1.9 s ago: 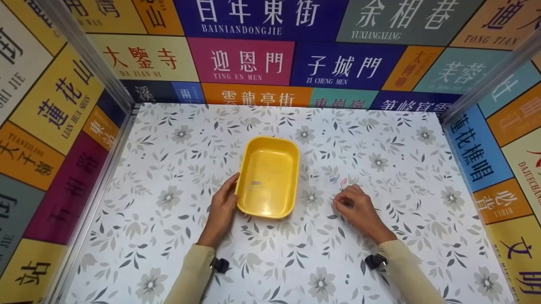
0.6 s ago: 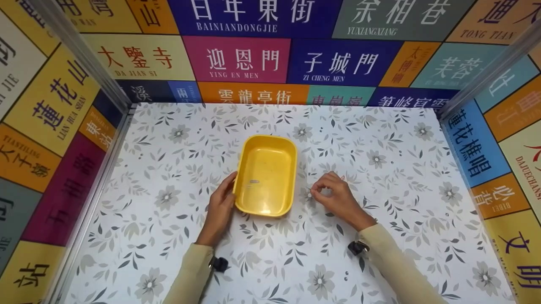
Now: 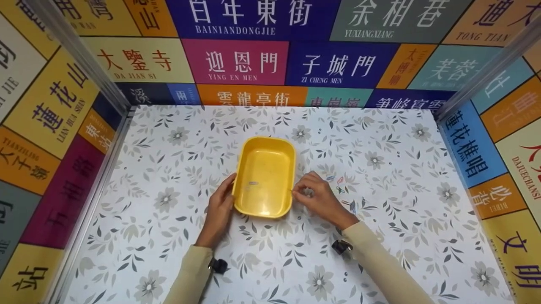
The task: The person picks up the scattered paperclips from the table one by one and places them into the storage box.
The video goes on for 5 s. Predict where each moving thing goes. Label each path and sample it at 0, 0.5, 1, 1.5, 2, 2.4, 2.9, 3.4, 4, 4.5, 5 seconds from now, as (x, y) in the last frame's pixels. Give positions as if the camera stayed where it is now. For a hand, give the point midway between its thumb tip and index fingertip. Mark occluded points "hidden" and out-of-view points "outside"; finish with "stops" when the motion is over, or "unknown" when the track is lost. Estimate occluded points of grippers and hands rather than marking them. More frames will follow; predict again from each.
green paperclip: (289, 193) (280, 192) (274, 189) (264, 187) (256, 187) (251, 184) (251, 179) stops
right hand: (298, 189) (289, 190) (283, 188) (274, 186) (266, 186) (261, 182) (257, 177) (257, 174) (259, 170) (273, 171) (289, 174)

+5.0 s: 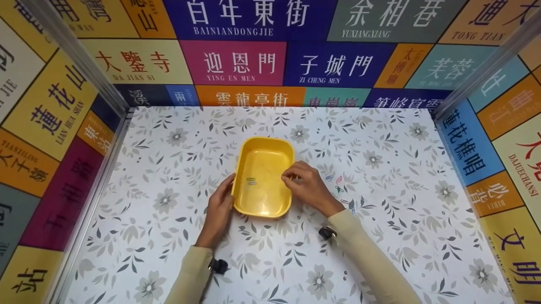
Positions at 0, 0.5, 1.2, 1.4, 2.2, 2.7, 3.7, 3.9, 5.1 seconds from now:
right hand: (288, 174) (301, 182) (325, 190) (332, 191) (351, 195) (362, 195) (373, 198) (373, 199) (365, 195)

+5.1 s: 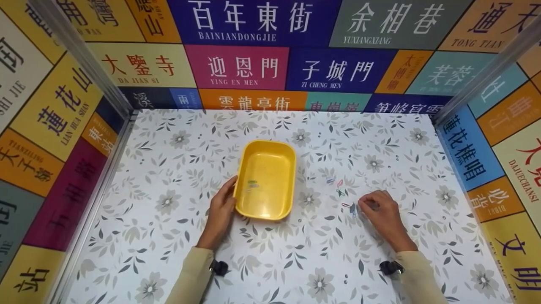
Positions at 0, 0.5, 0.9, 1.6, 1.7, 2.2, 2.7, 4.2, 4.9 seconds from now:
white paperclip: (358, 204) (354, 202) (349, 200) (334, 199) (330, 198) (320, 196) (306, 192) (273, 187) (260, 188)
right hand: (365, 199) (362, 197) (357, 196) (341, 195) (338, 194) (327, 191) (313, 188) (281, 183) (269, 184)

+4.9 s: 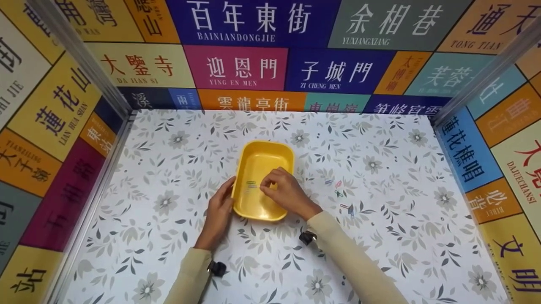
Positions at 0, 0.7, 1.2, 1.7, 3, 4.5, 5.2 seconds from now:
white paperclip: (259, 188) (248, 191) (246, 191) hidden (248, 192) stops
right hand: (267, 184) (253, 185) (251, 184) (254, 183) (293, 189) (341, 198) (352, 201)

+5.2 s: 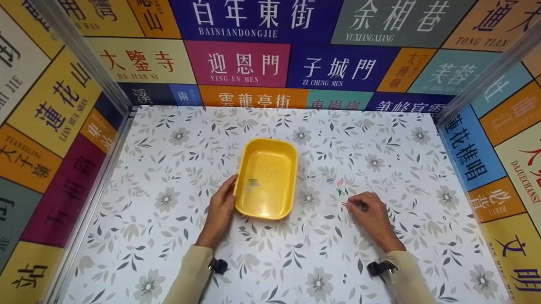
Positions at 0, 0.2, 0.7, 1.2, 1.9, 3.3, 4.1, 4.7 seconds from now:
red paperclip: (345, 203) (345, 203) (345, 204) (346, 203) (345, 204) (337, 198) (332, 196) (327, 195)
right hand: (353, 200) (353, 200) (352, 202) (352, 202) (351, 203) (344, 197) (339, 195) (334, 194)

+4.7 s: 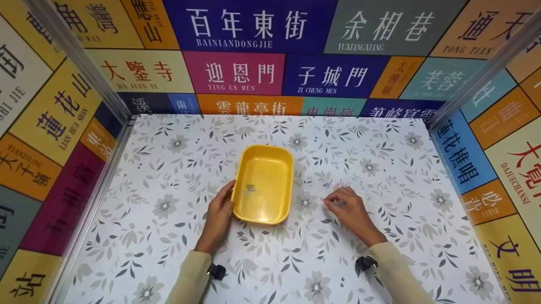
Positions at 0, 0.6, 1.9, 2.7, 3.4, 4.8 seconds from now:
red paperclip: (323, 199) (314, 200) (304, 197) (296, 193) (289, 190) (277, 187)
right hand: (330, 198) (322, 198) (310, 196) (303, 192) (298, 189) (284, 185)

